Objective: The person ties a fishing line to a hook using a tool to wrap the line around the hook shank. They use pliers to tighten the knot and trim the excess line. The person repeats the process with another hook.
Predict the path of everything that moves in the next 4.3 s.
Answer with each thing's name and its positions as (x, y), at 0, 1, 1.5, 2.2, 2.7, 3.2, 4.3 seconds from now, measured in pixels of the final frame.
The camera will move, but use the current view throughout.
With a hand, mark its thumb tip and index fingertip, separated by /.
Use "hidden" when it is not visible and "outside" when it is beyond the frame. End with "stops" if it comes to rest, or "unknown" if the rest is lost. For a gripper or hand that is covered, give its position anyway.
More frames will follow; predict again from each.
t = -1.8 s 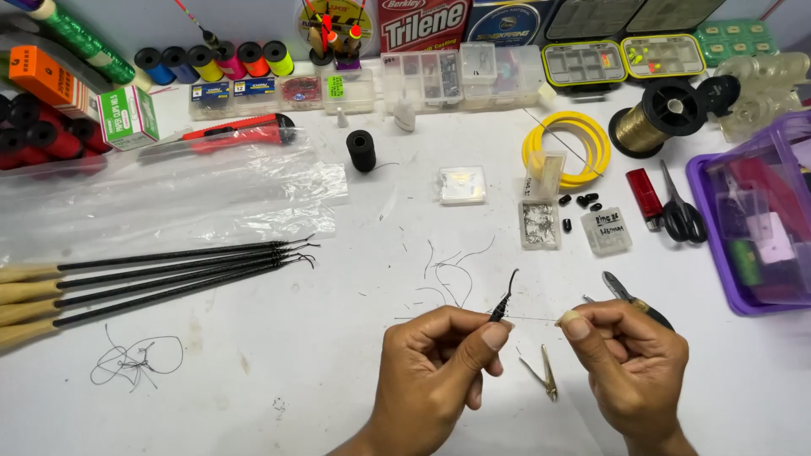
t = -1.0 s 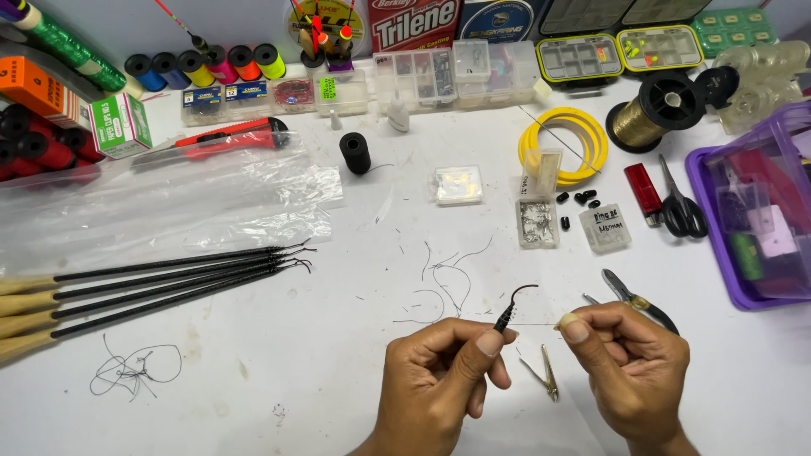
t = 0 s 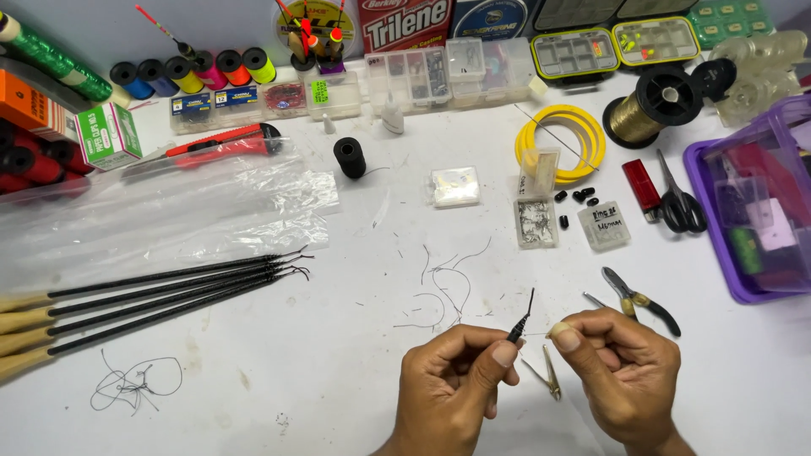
black fishing rod with wooden handle: (516, 333) (536, 350) (553, 361) (533, 349) (539, 355) (537, 370) (541, 378)
short piece of thin black thread: (536, 334) (554, 348) (573, 352) (547, 350) hidden hidden hidden
left hand: (509, 347)/(515, 353) (538, 369)/(528, 331) (549, 379)/(550, 353) (518, 361)/(535, 332) (538, 379)/(534, 366) (543, 382)/(541, 355) (550, 389)/(541, 374)
right hand: (561, 333)/(556, 341) (575, 346)/(567, 352) (603, 339)/(589, 347) (568, 354)/(567, 359) (568, 360)/(566, 362) (568, 361)/(566, 363) (568, 370)/(564, 375)

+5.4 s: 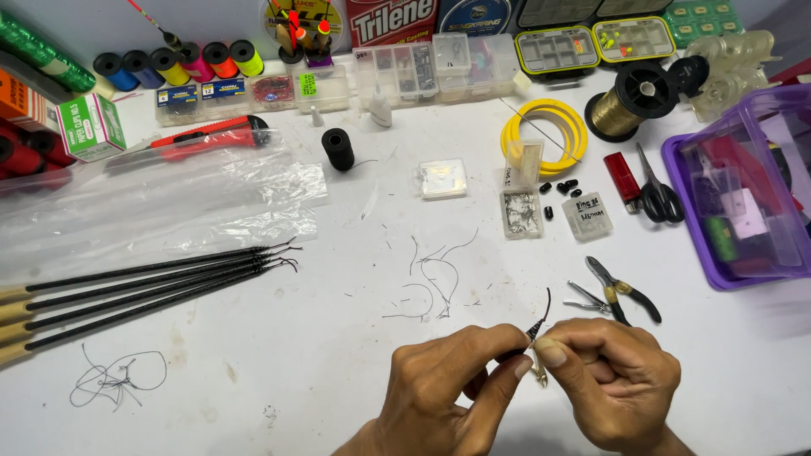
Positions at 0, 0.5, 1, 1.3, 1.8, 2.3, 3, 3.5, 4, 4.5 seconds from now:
black fishing rod with wooden handle: (520, 347) (521, 346) (525, 341) (530, 343) (533, 339) (524, 331) (527, 332) (516, 341) (503, 345) (506, 342)
left hand: (524, 356)/(522, 352) (524, 357)/(522, 351) (522, 361)/(512, 319) (525, 358)/(534, 331) (532, 348)/(526, 357) (518, 338)/(517, 348) (526, 341)/(522, 346) (536, 348)/(526, 343) (538, 340)/(527, 340) (541, 338)/(528, 335)
right hand: (547, 346)/(542, 351) (545, 347)/(542, 355) (543, 346)/(545, 341) (545, 349)/(546, 346) (542, 356)/(540, 354) (557, 357)/(539, 342) (542, 350)/(535, 352) (543, 350)/(536, 348) (589, 326)/(567, 315) (567, 156)/(567, 149)

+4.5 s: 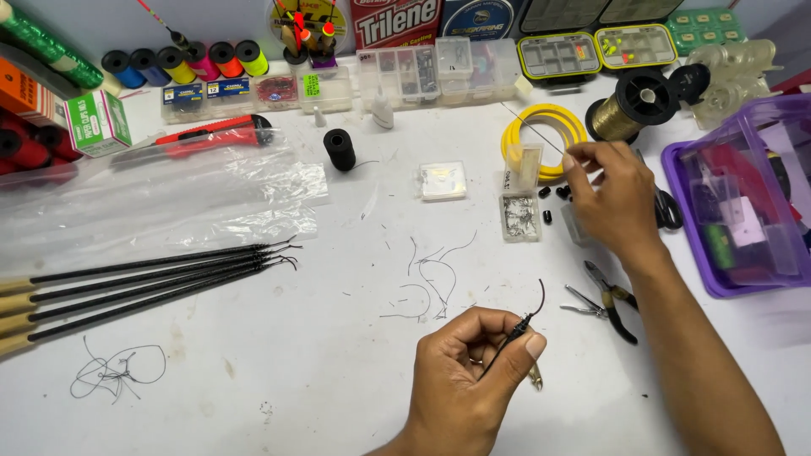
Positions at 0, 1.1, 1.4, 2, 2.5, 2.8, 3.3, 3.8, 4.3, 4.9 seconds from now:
long thin metal needle: (542, 137) (495, 187) (492, 188) (663, 297) (613, 372) (605, 365) (609, 368) (657, 238) (491, 187) (626, 252)
right hand: (570, 160)/(571, 154) (506, 188)/(508, 187) (501, 188)/(506, 188) (700, 309)/(706, 309) (666, 389)/(673, 381) (654, 380)/(665, 373) (659, 385)/(667, 375) (672, 234)/(677, 235) (502, 187)/(506, 188) (654, 258)/(663, 254)

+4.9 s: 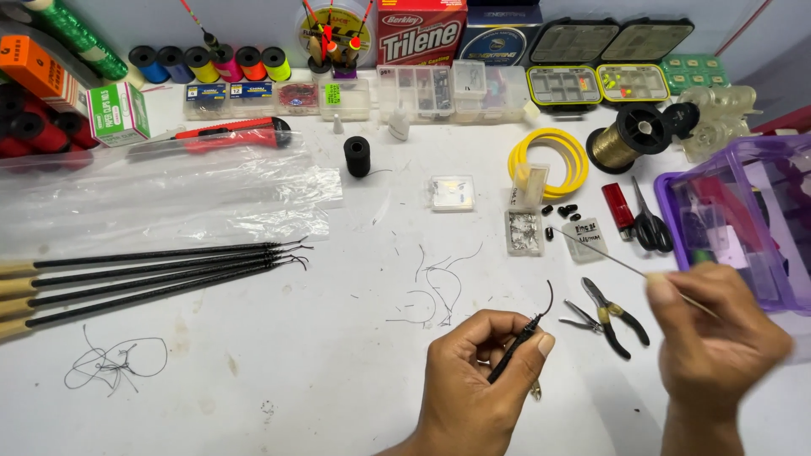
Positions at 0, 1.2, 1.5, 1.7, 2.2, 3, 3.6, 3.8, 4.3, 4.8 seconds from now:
black fishing rod with wooden handle: (512, 350) (509, 345) (507, 346) (507, 344) (512, 347) (526, 324) (418, 455) (412, 454) outside outside
metal nail clipper: (536, 389) (536, 389) (536, 389) (536, 389) (536, 389) (536, 366) (447, 437) (422, 449) (432, 455) outside
long thin metal needle: (634, 271) (622, 378) (623, 376) (664, 299) (554, 153) (549, 164) stops
left hand: (545, 338)/(538, 340) (546, 332)/(536, 332) (544, 332)/(535, 332) (543, 334)/(535, 334) (506, 310)/(524, 296) (537, 337)/(533, 324) (524, 295)/(522, 293) (520, 295)/(516, 295) (484, 344)/(480, 342) (481, 395)/(475, 397)
right hand: (655, 279)/(663, 275) (674, 404)/(686, 397) (670, 401)/(683, 394) (702, 314)/(718, 321) (560, 166)/(564, 173) (506, 373)/(530, 350) outside/(444, 420) outside/(412, 442) outside/(423, 416) outside/(452, 398)

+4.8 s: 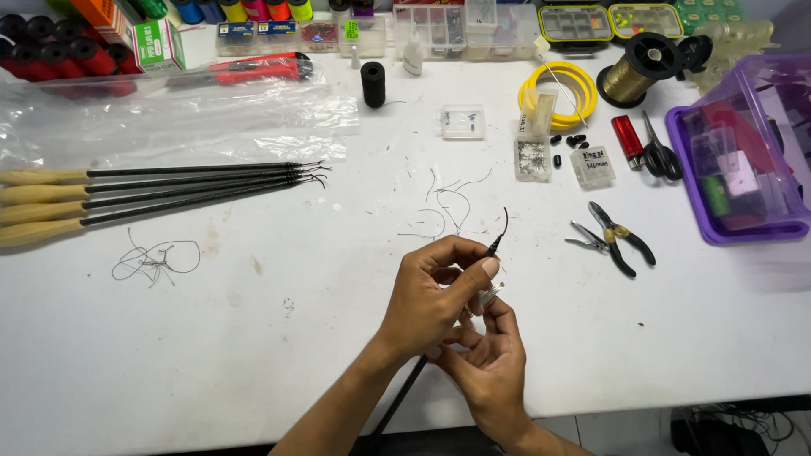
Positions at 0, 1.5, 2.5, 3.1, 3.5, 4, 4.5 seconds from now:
black fishing rod with wooden handle: (419, 365) (492, 263) (495, 265) (495, 265) (495, 264) (488, 257) (484, 261)
metal nail clipper: (483, 301) (525, 256) (525, 264) (525, 267) (525, 268) (535, 238) (530, 250)
left hand: (495, 264)/(490, 271) (489, 273)/(502, 264) (494, 278)/(503, 267) (495, 276)/(504, 266) (494, 277)/(502, 264) (491, 267)/(489, 238) (486, 271)/(471, 226)
right hand: (430, 350)/(468, 297) (538, 315)/(583, 286) (535, 315)/(579, 287) (535, 310)/(574, 288) (537, 308)/(571, 289) (533, 270)/(574, 233) (535, 268)/(554, 248)

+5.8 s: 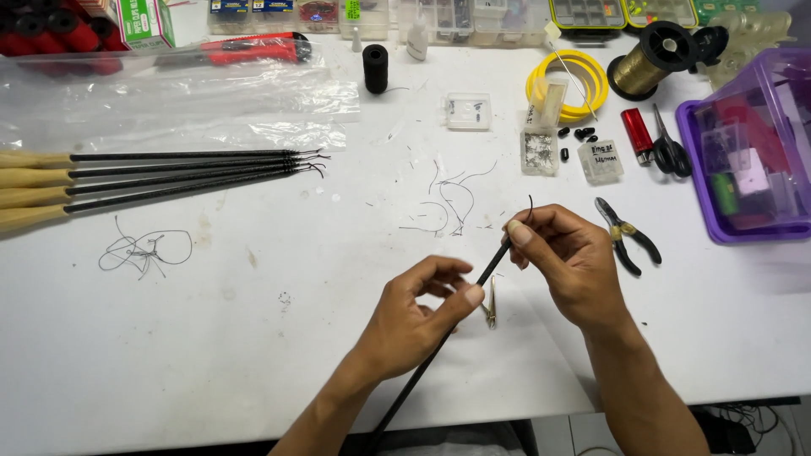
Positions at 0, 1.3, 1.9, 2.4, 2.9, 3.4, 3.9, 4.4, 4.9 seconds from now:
black fishing rod with wooden handle: (428, 358) (328, 375) (326, 368) (321, 360) (321, 360) (321, 328) (335, 281) (337, 278) (338, 274)
left hand: (479, 292)/(475, 274) (422, 354)/(435, 350) (432, 353)/(445, 345) (433, 345)/(446, 335) (434, 347)/(447, 337) (429, 311)/(439, 299) (426, 256)/(431, 269) (434, 258)/(439, 259) (422, 271)/(421, 249)
right hand: (516, 231)/(510, 232) (524, 331)/(496, 318) (498, 334)/(489, 328) (504, 335)/(495, 310) (492, 341)/(484, 318) (551, 308)/(539, 277) (581, 299)/(567, 282) (565, 303)/(551, 289) (564, 303)/(552, 290)

